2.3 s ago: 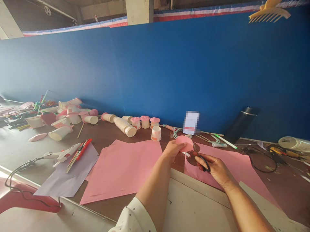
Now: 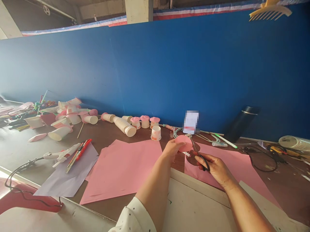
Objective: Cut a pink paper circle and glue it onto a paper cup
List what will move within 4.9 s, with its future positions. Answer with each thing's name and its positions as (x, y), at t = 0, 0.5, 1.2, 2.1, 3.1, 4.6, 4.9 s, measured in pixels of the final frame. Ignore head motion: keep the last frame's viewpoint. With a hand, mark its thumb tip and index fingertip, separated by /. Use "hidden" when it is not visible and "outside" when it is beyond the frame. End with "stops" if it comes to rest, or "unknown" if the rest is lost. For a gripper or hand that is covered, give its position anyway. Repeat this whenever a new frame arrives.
pink paper circle: (184, 143) (184, 143) (184, 143) (184, 143) (192, 147) (187, 145) (186, 145)
left hand: (186, 143)/(184, 140) (186, 143)/(185, 141) (186, 143)/(184, 140) (187, 142)/(185, 140) (192, 144)/(192, 145) (188, 142)/(187, 141) (186, 141)/(186, 141)
right hand: (196, 156)/(192, 153) (196, 156)/(191, 152) (196, 157)/(192, 153) (197, 157)/(192, 153) (193, 158)/(201, 164) (204, 156)/(206, 158) (203, 160)/(203, 159)

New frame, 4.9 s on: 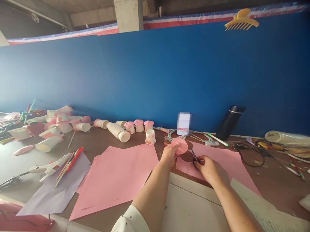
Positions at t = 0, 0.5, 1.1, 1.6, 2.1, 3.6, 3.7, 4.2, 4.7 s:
pink paper circle: (180, 146) (171, 144) (169, 144) (167, 144) (175, 146) (180, 143) (180, 143) (183, 146) (183, 149)
white glue stick: (212, 144) (212, 144) (212, 144) (212, 144) hidden (195, 155) (193, 156) (194, 157) (193, 160)
thin pink paper trimming: (167, 144) (180, 151) (180, 151) (176, 149) (195, 136) hidden hidden hidden hidden
left hand: (179, 142)/(180, 143) (171, 141)/(170, 142) (168, 141)/(167, 142) (168, 141)/(167, 143) (174, 144)/(173, 144) (177, 144)/(176, 145) (177, 143)/(176, 145) (181, 149)/(181, 148) (178, 153)/(176, 148)
right hand: (196, 160)/(197, 160) (200, 158)/(200, 156) (187, 150)/(185, 154) (179, 150)/(179, 150) (200, 139)/(198, 141) (196, 143)/(194, 146) (192, 144)/(189, 147) (192, 145)/(188, 149) (188, 148)/(188, 157)

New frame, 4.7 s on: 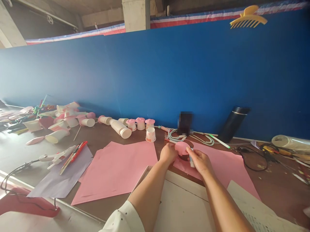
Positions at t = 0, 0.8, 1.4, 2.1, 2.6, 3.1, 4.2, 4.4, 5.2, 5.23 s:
pink paper circle: (183, 148) (182, 150) (182, 152) (182, 154) stops
white glue stick: (192, 160) (192, 161) (192, 162) (193, 162) (191, 165) (190, 168) (192, 170) (190, 170) (191, 163) (191, 164)
left hand: (177, 152)/(175, 147) (177, 155)/(180, 153) (177, 160)/(181, 158) (177, 162)/(181, 159) (178, 163)/(181, 159) (179, 161)/(180, 160) (178, 163)/(180, 161) (178, 163)/(180, 161) (180, 159)/(182, 158) (181, 159)/(182, 157)
right hand: (187, 147)/(187, 156) (187, 148)/(187, 157) (186, 148)/(186, 155) (186, 149)/(186, 156) (186, 151)/(186, 159) (184, 153)/(187, 164) (186, 153)/(187, 163) (185, 153)/(189, 164) (186, 150)/(186, 159) (186, 150)/(186, 160)

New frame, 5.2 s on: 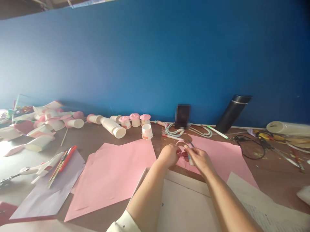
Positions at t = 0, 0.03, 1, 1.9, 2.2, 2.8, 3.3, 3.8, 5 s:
white glue stick: (190, 158) (190, 158) (190, 158) (189, 149) (190, 146) (185, 148) (184, 148) (184, 149) (184, 154)
right hand: (185, 146)/(185, 155) (185, 146)/(185, 155) (185, 145)/(185, 153) (190, 142)/(189, 147) (187, 148)/(187, 145) (184, 151)/(181, 146) (183, 151)/(181, 146) (183, 151)/(181, 147) (185, 157)/(183, 156)

